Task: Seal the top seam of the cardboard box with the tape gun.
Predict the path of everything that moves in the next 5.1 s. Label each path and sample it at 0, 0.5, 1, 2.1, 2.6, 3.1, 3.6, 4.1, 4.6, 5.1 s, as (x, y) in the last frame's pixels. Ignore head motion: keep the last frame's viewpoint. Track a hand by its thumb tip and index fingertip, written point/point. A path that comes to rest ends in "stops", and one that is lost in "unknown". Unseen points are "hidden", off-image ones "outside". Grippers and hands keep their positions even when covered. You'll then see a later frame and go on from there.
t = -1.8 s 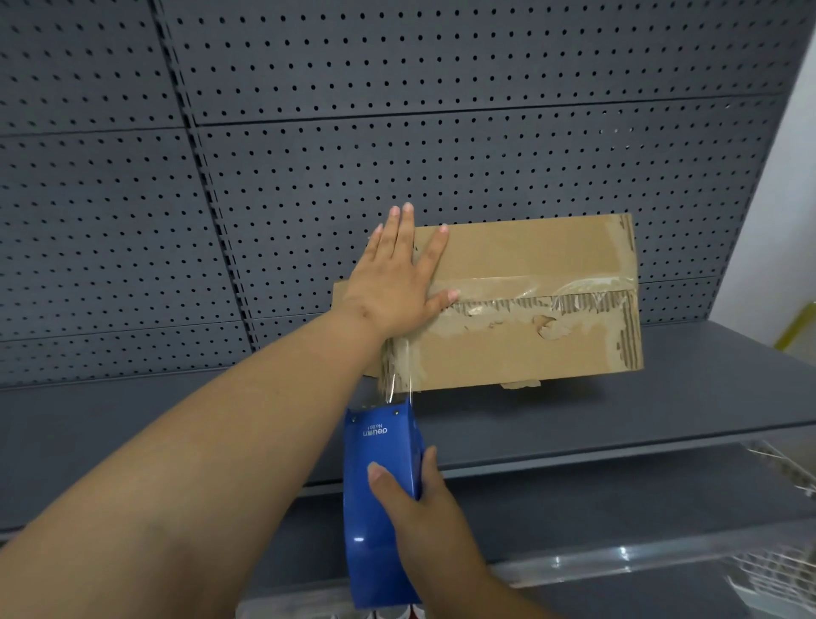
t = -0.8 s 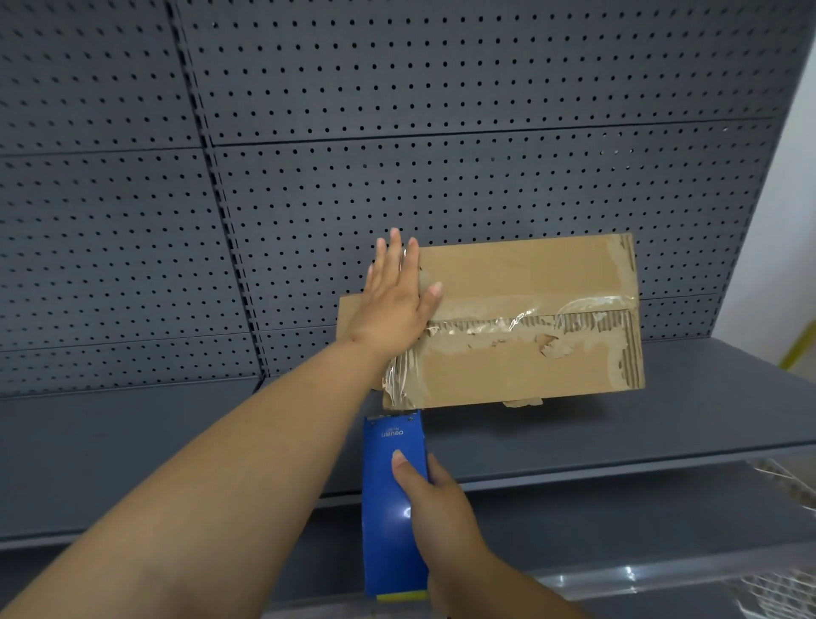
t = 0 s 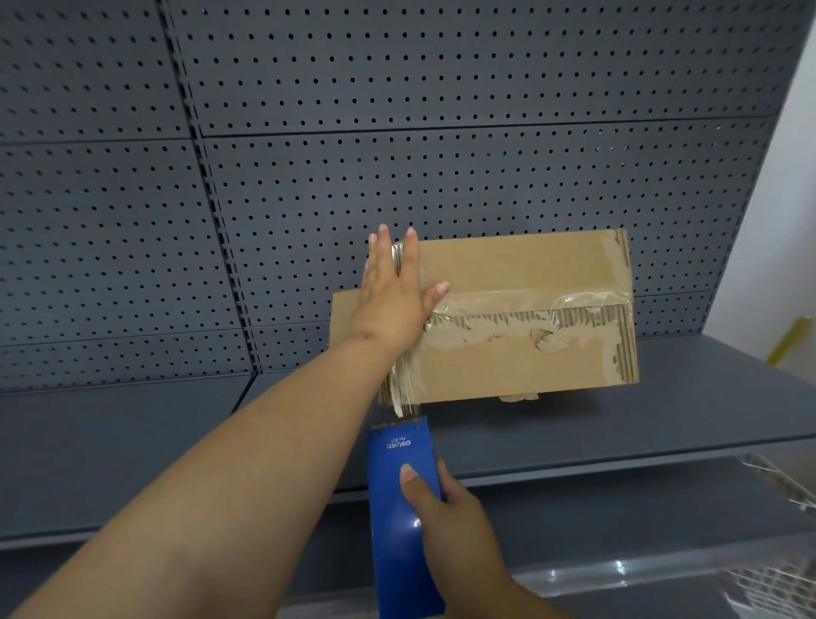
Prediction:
brown cardboard box: (500, 318) (498, 321) (500, 326) (506, 384) stops
blue tape gun: (403, 521) (394, 519) (465, 508) (534, 315) (532, 322) (533, 327) (534, 329) (530, 335) (539, 334) (569, 299)
left hand: (442, 278)/(407, 227) (443, 280)/(407, 231) (413, 272)/(374, 236) (405, 345)/(409, 298) (411, 397)/(365, 348) (401, 404)/(380, 373) (438, 446)/(368, 390) (425, 465)/(366, 405) (444, 336)/(418, 275) (453, 361)/(435, 313)
right hand: (402, 462)/(406, 450) (395, 455)/(386, 478) (443, 457)/(425, 459) (487, 276)/(510, 293) (492, 283)/(515, 300) (496, 286)/(512, 301) (497, 286)/(514, 303) (496, 291)/(507, 308) (507, 288)/(511, 304) (563, 242)/(539, 257)

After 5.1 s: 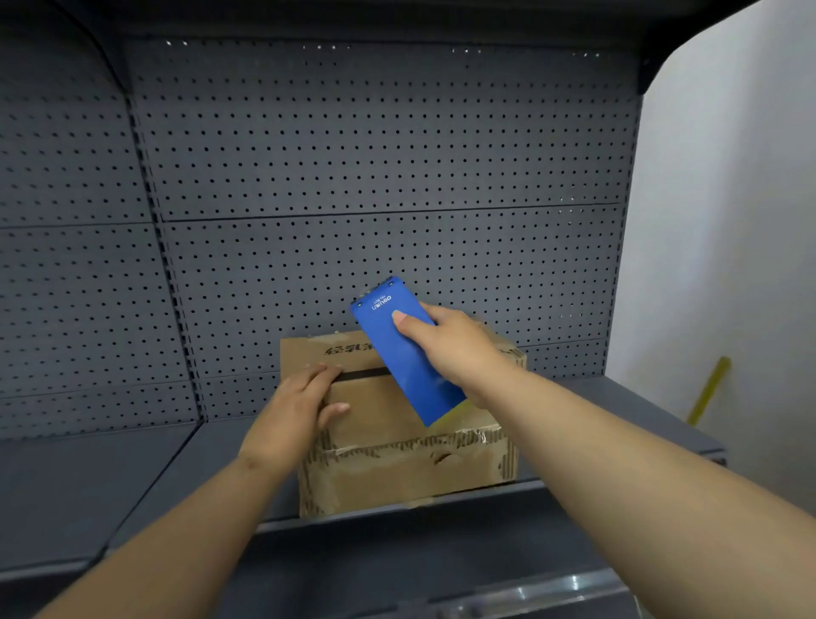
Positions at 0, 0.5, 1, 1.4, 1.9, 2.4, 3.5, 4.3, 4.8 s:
blue tape gun: (408, 351) (442, 313) (548, 298) (604, 326) (698, 450) (763, 594) (677, 502) (568, 478) (566, 483)
left hand: (346, 401)/(337, 363) (327, 247)/(346, 264) (509, 175)/(541, 237) (598, 218)/(618, 266) (648, 173)/(701, 316) (651, 365)/(648, 400) (623, 330)/(609, 338) (527, 351)/(513, 362) (551, 361)/(522, 361)
right hand: (396, 312)/(390, 321) (444, 284)/(423, 270) (570, 273)/(517, 224) (637, 304)/(576, 236) (735, 421)/(665, 311) (789, 542)/(680, 447) (652, 432)/(619, 442) (549, 418)/(530, 427) (547, 422)/(528, 433)

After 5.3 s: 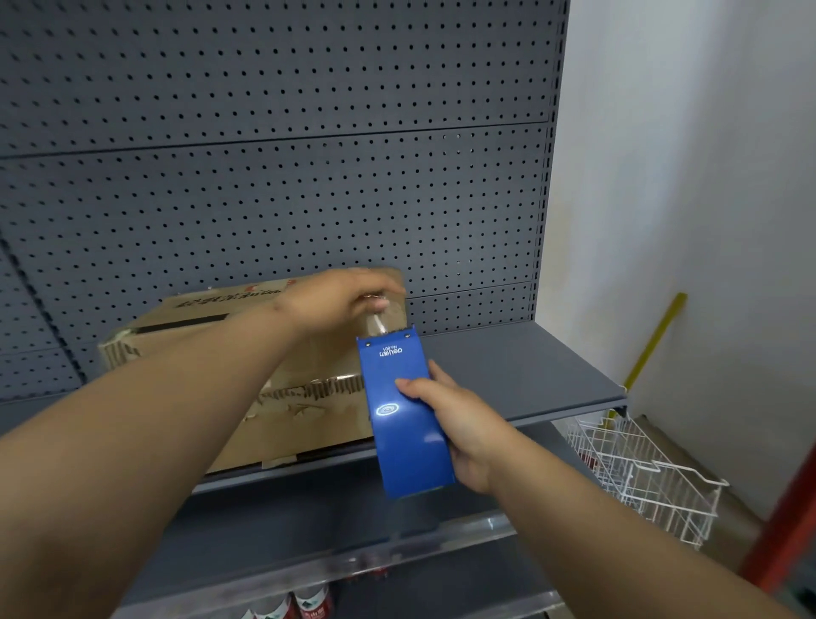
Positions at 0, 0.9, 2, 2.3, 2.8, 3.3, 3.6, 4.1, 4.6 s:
brown cardboard box: (261, 370) (265, 341) (265, 331) (265, 315) (265, 313) (264, 314) (262, 313) (247, 318) (249, 339)
blue tape gun: (405, 413) (391, 398) (393, 412) (414, 441) (418, 415) (419, 416) (424, 422) (488, 342) (475, 338)
left hand: (385, 302)/(402, 290) (376, 245)/(383, 250) (388, 302)/(368, 290) (393, 282)/(392, 270) (403, 303)/(398, 289) (405, 321)/(386, 309) (406, 323)/(393, 311) (391, 375)/(389, 338) (378, 393)/(370, 381)
right hand: (396, 378)/(395, 359) (399, 371)/(392, 346) (404, 383)/(393, 363) (423, 408)/(409, 389) (423, 367)/(422, 354) (395, 399)/(433, 348) (395, 423)/(432, 364) (477, 344)/(506, 286) (471, 369)/(473, 307)

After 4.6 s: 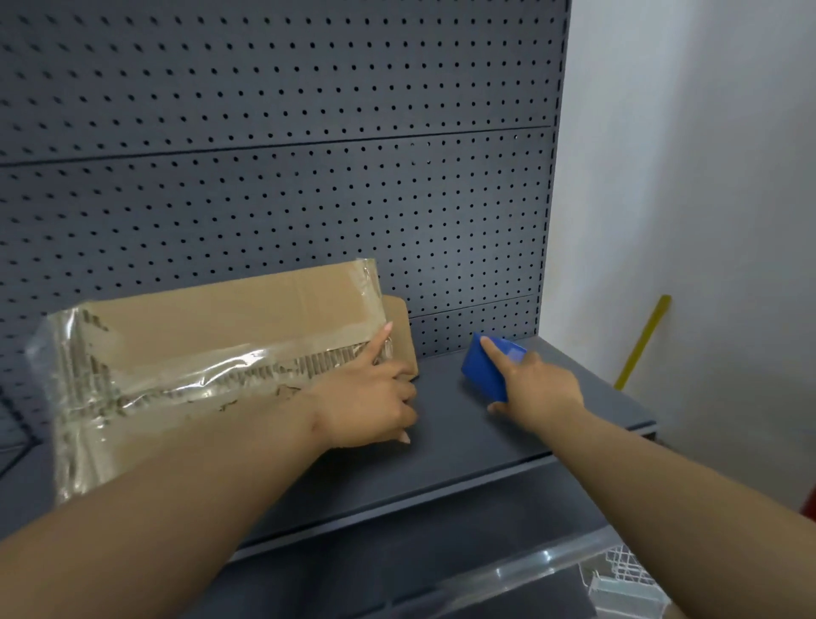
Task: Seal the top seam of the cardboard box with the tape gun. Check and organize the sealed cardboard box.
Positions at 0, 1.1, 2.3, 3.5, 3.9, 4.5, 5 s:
brown cardboard box: (229, 376) (244, 416) (253, 431) (253, 431) (253, 431) (253, 431) (223, 408)
blue tape gun: (500, 370) (501, 402) (453, 388) stops
left hand: (389, 439)/(377, 424) (379, 474)/(383, 469) (272, 445)/(271, 382) outside/(119, 481) (75, 370)/(115, 376) (69, 355)/(114, 384) (47, 355)/(73, 363)
right hand: (488, 400)/(485, 330) (492, 397)/(478, 367) (339, 350)/(338, 327) (330, 357)/(343, 343) (348, 350)/(341, 326) (335, 269)/(365, 295) (321, 308)/(326, 321)

